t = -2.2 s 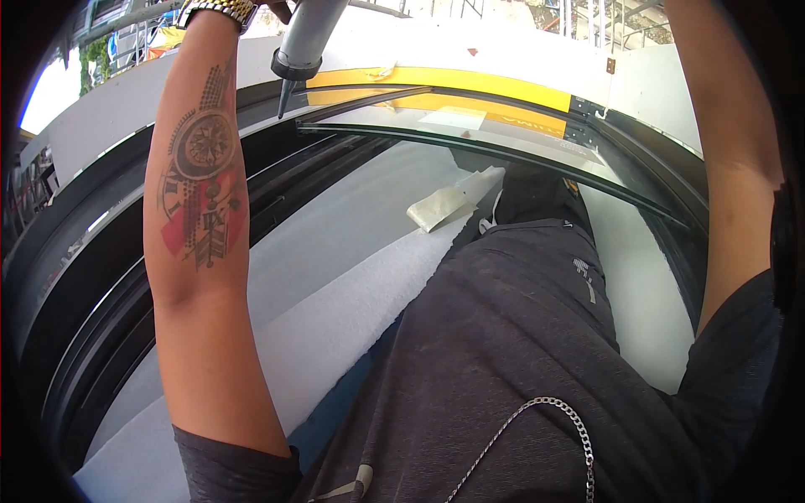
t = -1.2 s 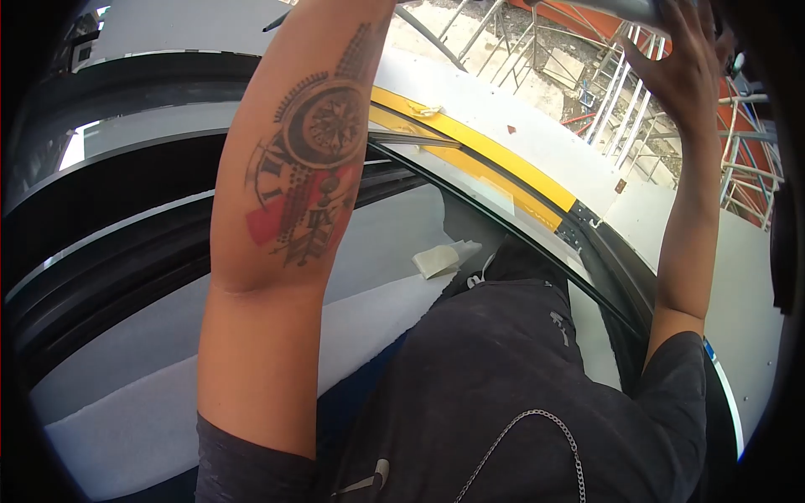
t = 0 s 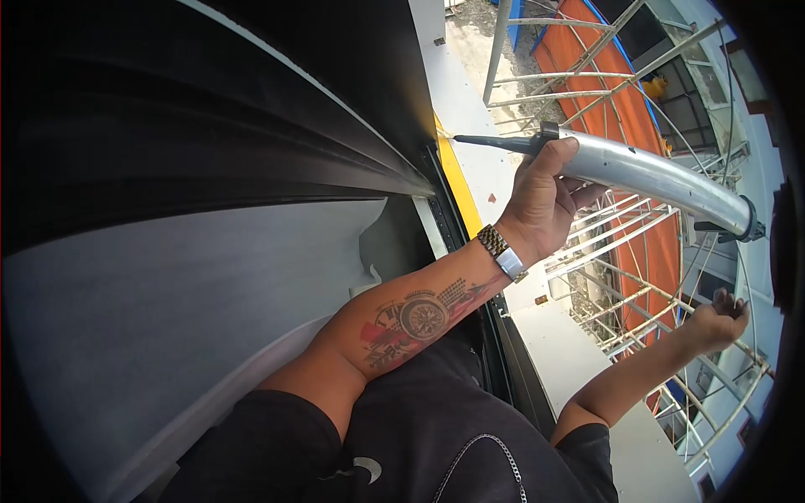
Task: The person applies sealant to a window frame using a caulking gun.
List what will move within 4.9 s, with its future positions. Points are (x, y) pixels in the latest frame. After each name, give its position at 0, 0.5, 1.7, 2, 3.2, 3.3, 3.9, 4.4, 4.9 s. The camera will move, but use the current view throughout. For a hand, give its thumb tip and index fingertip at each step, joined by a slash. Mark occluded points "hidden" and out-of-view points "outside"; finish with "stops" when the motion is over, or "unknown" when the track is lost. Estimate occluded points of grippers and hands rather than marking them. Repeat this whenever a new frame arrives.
silver caulking gun: (642, 174) (612, 184) (595, 161) (594, 162) (582, 164) stops
left hand: (571, 139)/(580, 143) (519, 150)/(536, 155) (507, 137)/(531, 150) (504, 137)/(529, 151) (489, 140)/(521, 150) stops
right hand: (748, 296)/(749, 292) (694, 222)/(721, 233) (727, 232)/(758, 247) (726, 235)/(760, 247) (737, 247)/(768, 265) (735, 244)/(767, 258) (743, 236)/(775, 249) stops

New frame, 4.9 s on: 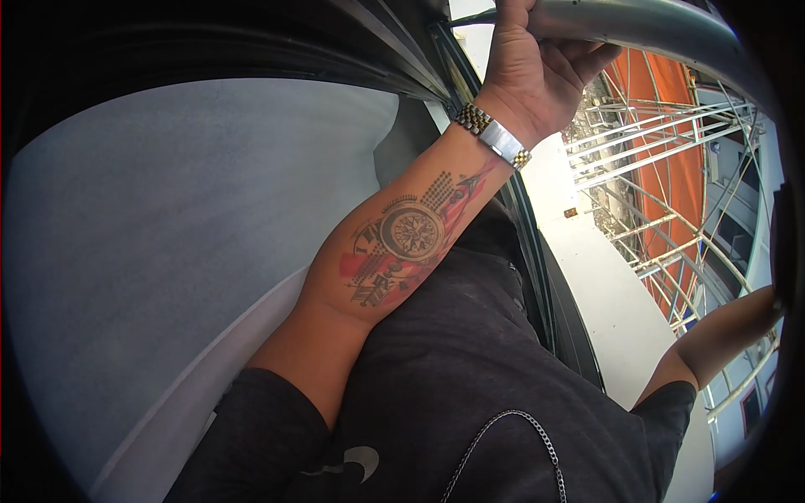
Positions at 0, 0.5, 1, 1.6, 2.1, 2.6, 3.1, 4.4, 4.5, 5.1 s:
silver caulking gun: (657, 28) (654, 26) (654, 27) (612, 159) (361, 303) (279, 302) (219, 254) (227, 259) (227, 260) (193, 287)
left hand: outside/(573, 5) outside/(574, 4) outside/(583, 11) (595, 174)/(548, 87) (156, 437)/(112, 332) (121, 427)/(90, 361) (141, 377)/(102, 322) (144, 362)/(109, 309) (146, 362)/(111, 309) (166, 335)/(120, 297)

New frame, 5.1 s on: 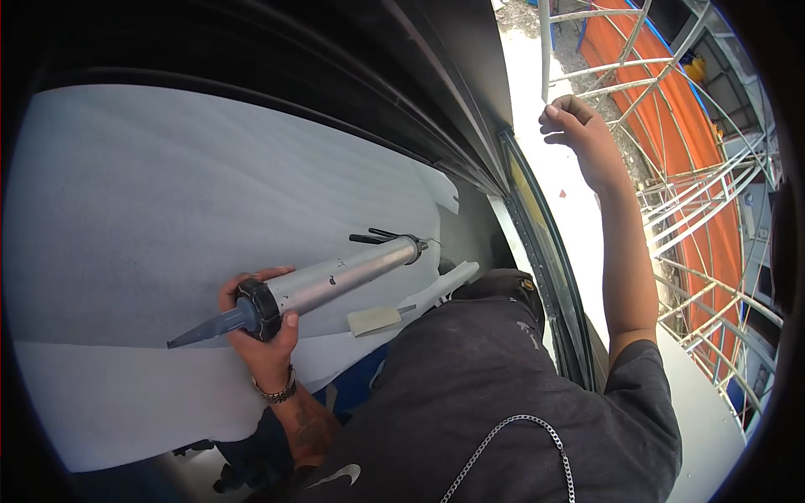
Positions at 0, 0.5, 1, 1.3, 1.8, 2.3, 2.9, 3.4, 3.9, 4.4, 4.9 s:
silver caulking gun: (333, 279) (317, 290) (317, 285) (329, 281) (432, 310) (489, 454) (480, 432) (442, 447) (428, 460) (422, 464) (418, 448)
left hand: (295, 309)/(248, 271) (322, 298)/(289, 272) (329, 298)/(307, 271) (335, 291)/(319, 259) (421, 364)/(422, 319) (491, 497)/(548, 481) (548, 435)/(545, 440) (495, 466)/(492, 467) (474, 486)/(470, 484) (473, 494)/(470, 497) (493, 468)/(492, 491)
right hand: (548, 110)/(549, 119) (365, 272)/(384, 200) (382, 130)/(394, 143) (409, 192)/(417, 169) (411, 306)/(445, 289) (524, 452)/(510, 391) (496, 431)/(475, 396) (460, 443)/(439, 412) (444, 460)/(429, 425) (439, 463)/(427, 429) (428, 465)/(420, 435)

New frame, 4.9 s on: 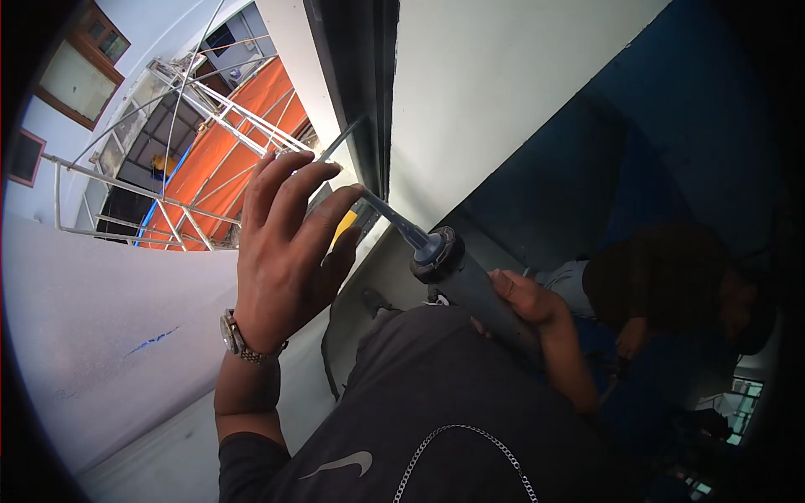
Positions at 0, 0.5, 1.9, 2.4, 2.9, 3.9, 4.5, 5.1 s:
silver caulking gun: (484, 299) (495, 305) (503, 294) (504, 298) (499, 298) (499, 328) (571, 294) (535, 372)
left hand: (337, 231)/(348, 202) (387, 225)/(402, 209) (403, 207)/(412, 204) (411, 215)/(417, 213) (421, 221)/(420, 221) (400, 190)/(433, 218) (552, 333)/(561, 256) (526, 396)/(531, 369)
right hand: (497, 267)/(470, 308) (508, 283)/(483, 314) (518, 272)/(489, 307) (518, 281)/(494, 313) (512, 282)/(488, 301) (520, 308)/(491, 338) (597, 331)/(582, 286) (594, 364)/(587, 359)

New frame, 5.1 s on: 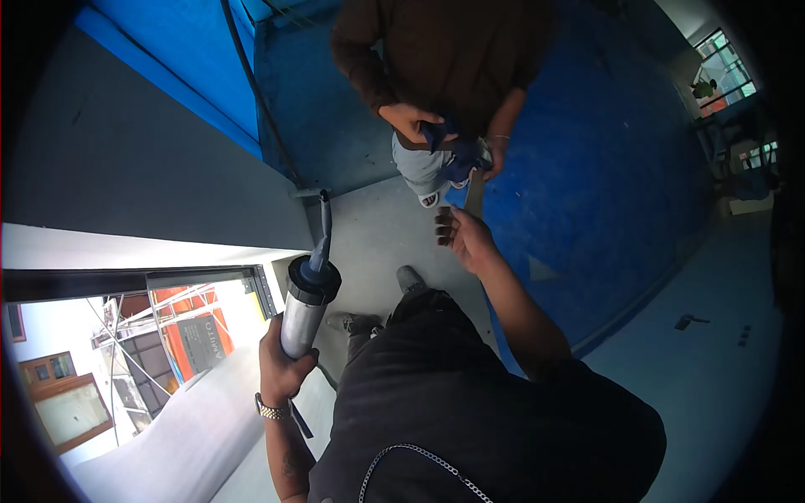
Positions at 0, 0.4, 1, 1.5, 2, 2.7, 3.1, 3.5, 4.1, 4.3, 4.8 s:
silver caulking gun: (301, 324) (320, 297) (355, 279) (360, 295) (360, 307) (349, 317) (341, 316) (290, 311) (215, 280) (222, 278) (333, 351)
dark blue rag: (436, 132) (436, 132) (426, 171) (447, 177) (415, 195) (395, 193) (388, 185) (389, 180) hidden hidden hidden
white foam sheet: (189, 434) (189, 434) (189, 434) (189, 434) (189, 434) (189, 434) (189, 434) (189, 434) (189, 434) (189, 434) outside
left hand: (313, 352)/(296, 325) (328, 330)/(314, 296) (345, 315)/(338, 280) (354, 332)/(343, 296) (357, 342)/(344, 308) (345, 357)/(331, 322) (339, 358)/(325, 324) (302, 340)/(278, 309) (209, 311)/(185, 294) (222, 329)/(184, 298) outside
right hand: (447, 210)/(434, 214) (438, 181)/(421, 184) (440, 207)/(433, 205) (455, 218)/(440, 211) (417, 238)/(409, 239) (398, 227)/(401, 230) (392, 202)/(398, 211) (402, 223)/(396, 228) (347, 270)/(338, 294) (349, 276)/(345, 290) (381, 274)/(378, 288)

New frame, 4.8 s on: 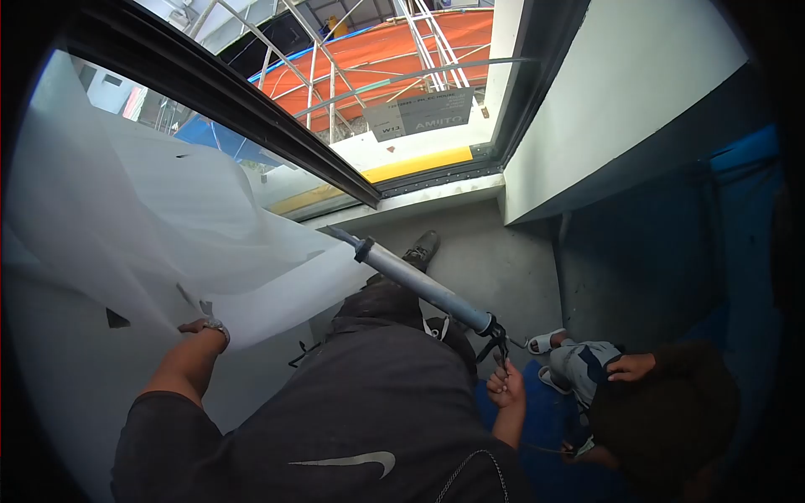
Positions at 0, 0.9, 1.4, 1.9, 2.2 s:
silver caulking gun: (428, 289) (401, 267) (418, 227) stops
white foam sheet: (176, 239) (305, 148) (305, 148) hidden hidden
left hand: (214, 347)/(208, 341) (385, 223)/(384, 231) (406, 195)/(401, 200) (402, 190)/(396, 198) (397, 193)/(393, 203)
right hand: (508, 358)/(496, 356) (442, 357)/(432, 354) (470, 294)/(460, 290) (495, 288)/(483, 296) (468, 257)/(497, 266)

